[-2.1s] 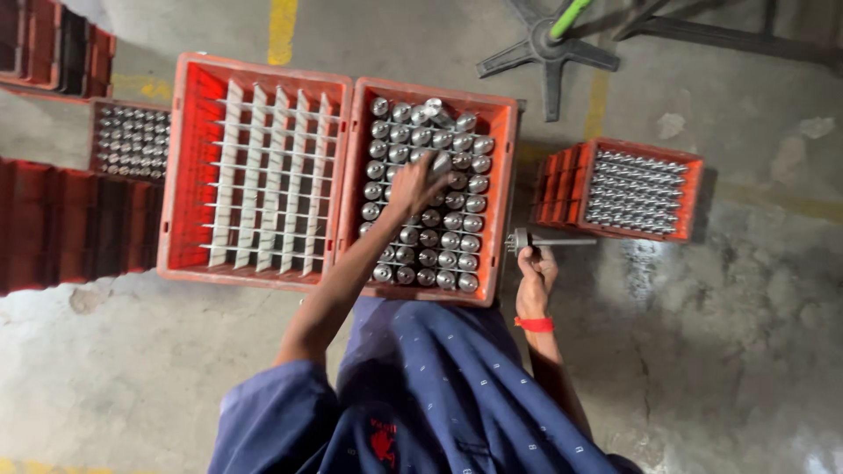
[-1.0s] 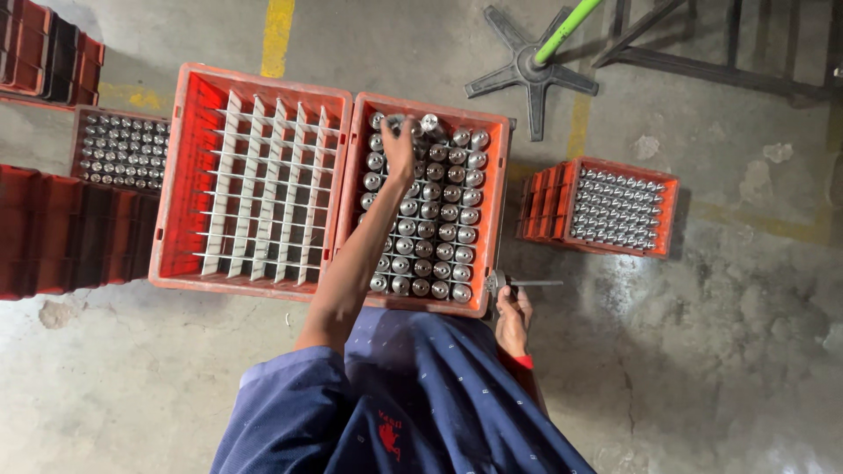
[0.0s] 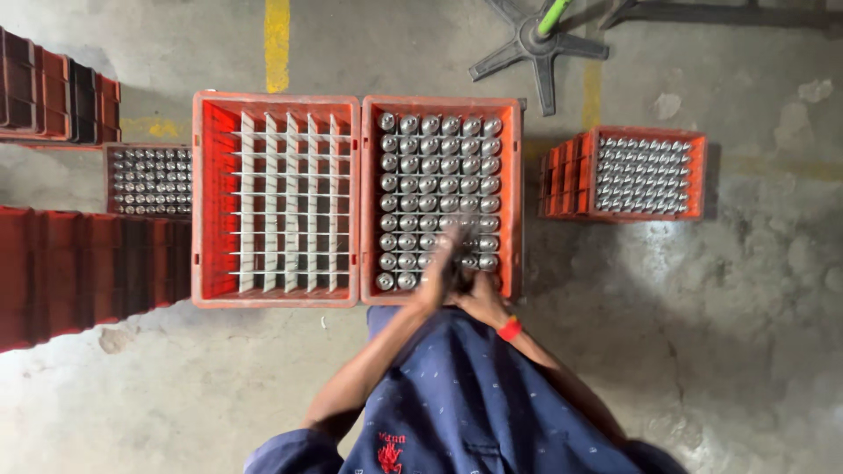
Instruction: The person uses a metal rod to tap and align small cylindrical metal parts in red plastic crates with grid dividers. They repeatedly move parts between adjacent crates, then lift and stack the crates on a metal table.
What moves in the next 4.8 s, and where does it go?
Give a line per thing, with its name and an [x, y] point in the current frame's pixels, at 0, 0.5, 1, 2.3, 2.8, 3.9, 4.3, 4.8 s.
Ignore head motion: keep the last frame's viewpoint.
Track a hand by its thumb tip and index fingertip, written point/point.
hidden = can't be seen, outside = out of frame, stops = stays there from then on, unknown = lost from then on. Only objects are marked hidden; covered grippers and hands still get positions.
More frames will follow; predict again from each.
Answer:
metal rod tool with round pinned head: [461, 278] [459, 328] [462, 297] hidden hidden [637, 246] [573, 276] [490, 289]
red crate filled with metal cylinders: [441, 200] [448, 203] [439, 198] [467, 317] [573, 273] [640, 181] stops
left hand: [445, 238]/[465, 215] [415, 323]/[422, 294] [425, 290]/[431, 278] [380, 336]/[378, 342] [510, 273]/[495, 270] [562, 270]/[548, 271] [497, 370]/[493, 370] [436, 379]/[432, 374]
right hand: [448, 279]/[454, 290] [459, 297]/[447, 299] [444, 265]/[439, 267] [543, 292]/[541, 282] [621, 260]/[621, 258] [623, 244]/[624, 241] [549, 277]/[552, 293] [453, 283]/[461, 302]

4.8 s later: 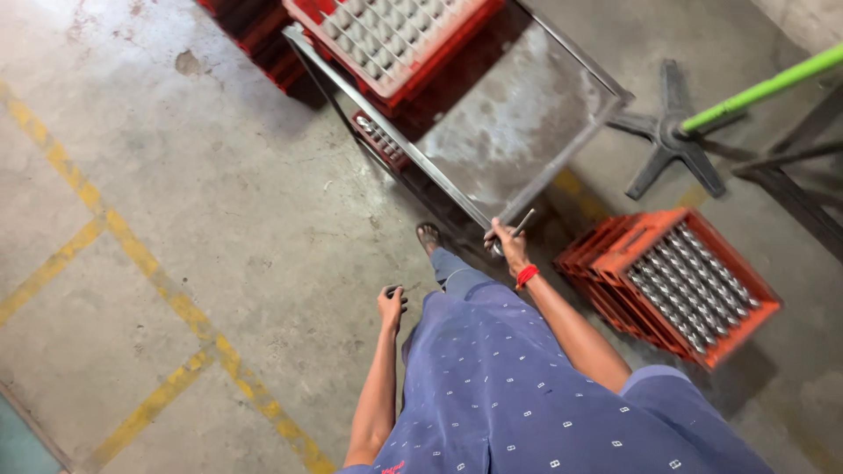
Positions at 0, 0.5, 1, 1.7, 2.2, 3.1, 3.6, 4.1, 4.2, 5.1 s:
metal rod tool with round pinned head: [508, 236] [451, 90] [492, 145] [571, 216] [567, 213] [344, 99] outside outside outside [345, 102]
red crate with exposed white grid dividers: [393, 24] [393, 24] [456, 60] [541, 130] stops
left hand: [404, 268]/[403, 267] [317, 226]/[318, 228] [378, 74]/[365, 41] [469, 150]/[473, 113] [464, 141]/[471, 105] [293, 29]/[317, 26] outside outside outside outside
right hand: [487, 204]/[478, 227] [438, 38]/[438, 75] [473, 125]/[492, 134] [560, 187]/[575, 203] [560, 185]/[569, 206] [324, 98]/[329, 117] outside outside outside [324, 86]/[328, 97]

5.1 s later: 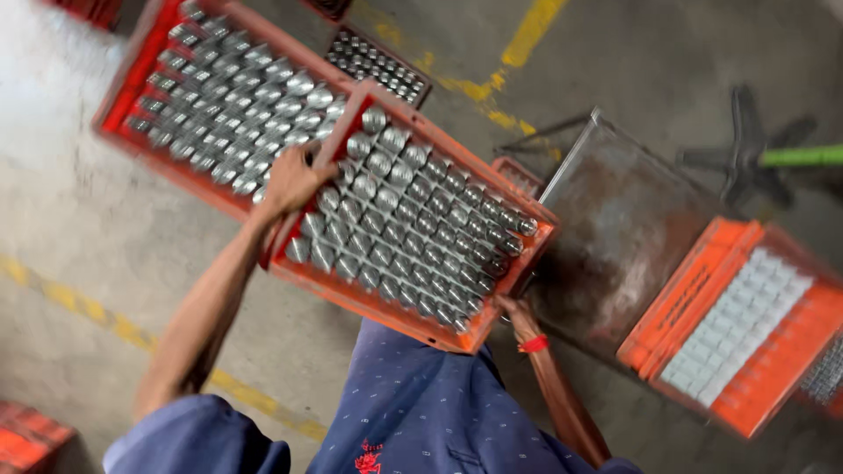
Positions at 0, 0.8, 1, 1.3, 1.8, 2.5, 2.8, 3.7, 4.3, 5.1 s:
metal rod tool with round pinned head: [515, 298] [525, 394] [527, 368] [543, 349] [550, 340] [743, 406] [791, 365] [757, 359] [767, 364] [667, 371]
red crate with exposed white grid dividers: [742, 329] [742, 329] [742, 329] [742, 329] [742, 329] [742, 329] [726, 314] [716, 315] [737, 331] [756, 339]
red crate filled with metal cylinders: [411, 217] [573, 289] [606, 277] [638, 266] [642, 267] [629, 254] [627, 252] [626, 256] [632, 268] [639, 269]
shiny metal cylinder: hidden hidden [615, 372] [636, 361] [630, 358] [613, 343] [605, 338] [604, 342] [609, 343] [592, 332]
shiny metal cylinder: hidden hidden [612, 354] [631, 341] [627, 336] [613, 320] [603, 314] [600, 315] [605, 317] hidden
shiny metal cylinder: hidden hidden [624, 337] [650, 327] [650, 326] [640, 317] [637, 315] [638, 318] [646, 325] [648, 325]
shiny metal cylinder: hidden hidden [601, 346] [628, 335] [622, 330] [609, 318] [605, 315] [605, 317] [612, 325] hidden
shiny metal cylinder: hidden hidden [591, 363] [612, 349] [604, 343] [588, 326] [578, 320] [577, 322] [581, 324] hidden
shiny metal cylinder: hidden hidden [610, 329] [639, 319] [637, 316] [624, 306] [621, 303] [622, 306] [630, 314] [636, 317]
shiny metal cylinder: hidden hidden [633, 321] [660, 312] [665, 312] [652, 302] [648, 299] [650, 303] [658, 310] [660, 310]
left hand: [335, 171]/[326, 157] [609, 219]/[583, 198] [668, 227]/[646, 194] [699, 223]/[678, 183] [682, 236]/[714, 193] [512, 256]/[491, 233] [515, 246]/[497, 233] [522, 247]/[495, 241] [524, 253]/[500, 243] [572, 316]/[589, 316]
right hand: [488, 286]/[484, 284] [517, 364]/[511, 367] [526, 336]/[522, 338] [550, 314]/[542, 312] [556, 310]/[528, 307] [756, 374]/[740, 367] [767, 349]/[815, 337] [723, 353]/[774, 326] [736, 346]/[794, 325] [692, 365]/[673, 361]

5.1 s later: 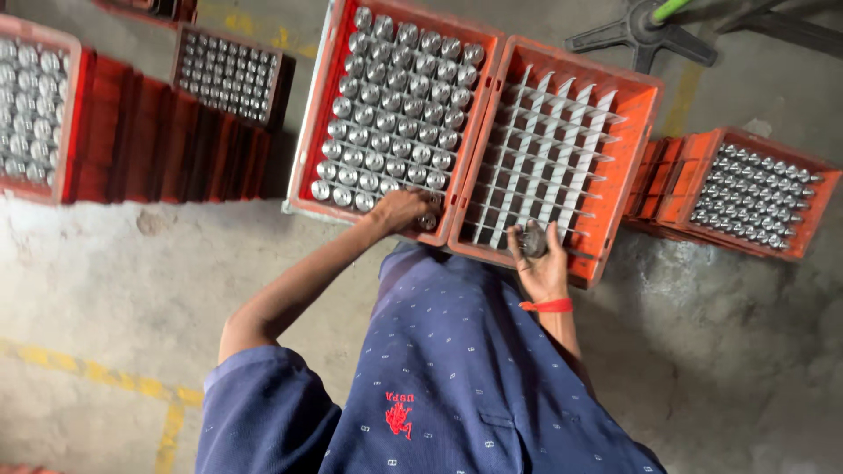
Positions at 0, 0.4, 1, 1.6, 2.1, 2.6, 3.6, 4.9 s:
metal rod tool with round pinned head: [532, 240] [513, 246] [535, 232] [520, 229] [544, 216] [534, 234] stops
shiny metal cylinder: [428, 220] [435, 224] [473, 215] [491, 245] [464, 233] stops
shiny metal cylinder: hidden hidden [431, 200] [431, 200] [431, 200] [428, 201] [492, 247] [472, 212]
left hand: [428, 217]/[447, 211] [435, 222]/[454, 219] [490, 231]/[479, 220] [496, 256]/[485, 236] [459, 245]/[461, 227] [416, 215]/[413, 193] [488, 259]/[484, 241] [432, 189]/[420, 165]
right hand: [555, 224]/[534, 227] [503, 251]/[506, 232] [514, 241]/[523, 218] [508, 250]/[511, 220] [527, 227]/[535, 214] [521, 244]/[525, 221] [509, 254]/[513, 228] [513, 248]/[518, 234]

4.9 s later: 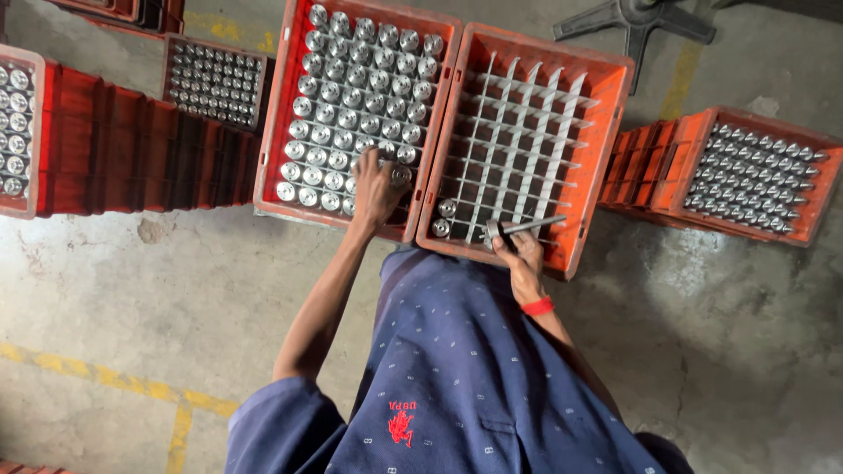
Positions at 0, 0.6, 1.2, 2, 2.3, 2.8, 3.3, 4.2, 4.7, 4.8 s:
metal rod tool with round pinned head: [508, 229] [502, 219] [524, 214] [500, 222] [505, 232] [497, 223] [537, 212] [498, 221] [499, 220] [499, 214]
shiny metal cylinder: [399, 175] [464, 236] [462, 232] stops
shiny metal cylinder: [377, 192] [377, 192] [377, 192] [381, 192] [347, 181] [464, 241] [466, 217] [465, 210] stops
shiny metal cylinder: [375, 212] [375, 212] [375, 212] [375, 212] [375, 212] [375, 212] [375, 212] [375, 208] [417, 190] [444, 216]
left hand: [409, 185]/[395, 161] [467, 249]/[462, 230] [460, 241]/[456, 225] [393, 199]/[375, 178] [362, 203]/[357, 178] [467, 251]/[461, 236] [465, 240]/[467, 212] [384, 206]/[370, 201] [439, 200]/[431, 200] [453, 224]/[446, 210]
right hand: [494, 242]/[500, 227] [488, 236]/[493, 214] [511, 225]/[514, 210] [486, 233]/[489, 220] [492, 242]/[496, 228] [484, 243]/[487, 218] [522, 225]/[525, 210] [482, 232]/[488, 218] stops

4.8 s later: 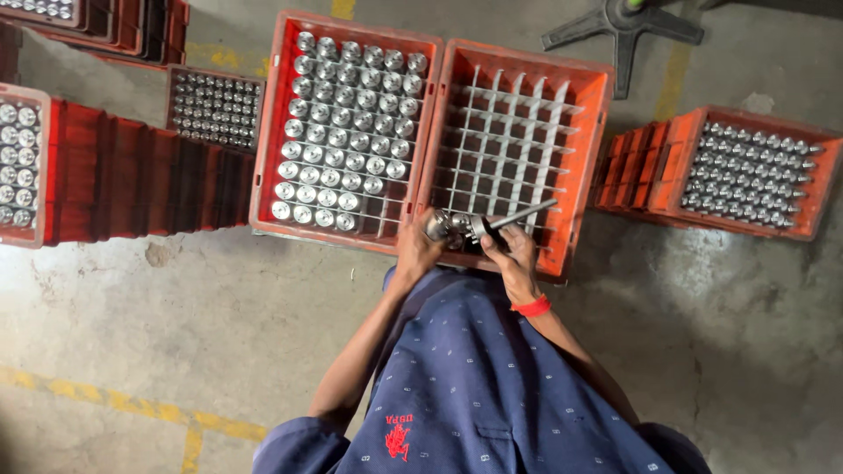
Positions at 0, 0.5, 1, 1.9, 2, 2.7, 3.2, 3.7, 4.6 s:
metal rod tool with round pinned head: [494, 224] [505, 230] [502, 236] [510, 236] [510, 238] [500, 240] [556, 225] [540, 244] [495, 226]
shiny metal cylinder: [439, 228] [467, 242] [477, 252] [478, 245] [478, 245] [478, 245] [478, 245] [478, 245] hidden
shiny metal cylinder: [373, 186] [373, 186] [373, 186] [375, 189] [371, 189] [470, 255] [475, 232] [479, 226] [479, 226]
shiny metal cylinder: [396, 169] [396, 169] [396, 169] [396, 169] [396, 169] [396, 169] [396, 169] [396, 169] [445, 241]
left hand: [450, 236]/[443, 222] [473, 250]/[463, 237] [489, 269]/[475, 246] [389, 188]/[372, 171] [387, 194]/[370, 176] [477, 271]/[474, 248] [473, 254]/[471, 221] [388, 203]/[389, 180] [454, 247]/[447, 234]
right hand: [482, 239]/[486, 222] [494, 245]/[497, 225] [493, 252]/[494, 233] [498, 247]/[501, 235] [498, 248]/[501, 236] [490, 261]/[492, 235] [541, 237]/[545, 223] [528, 252]/[531, 237] [483, 243]/[486, 223]

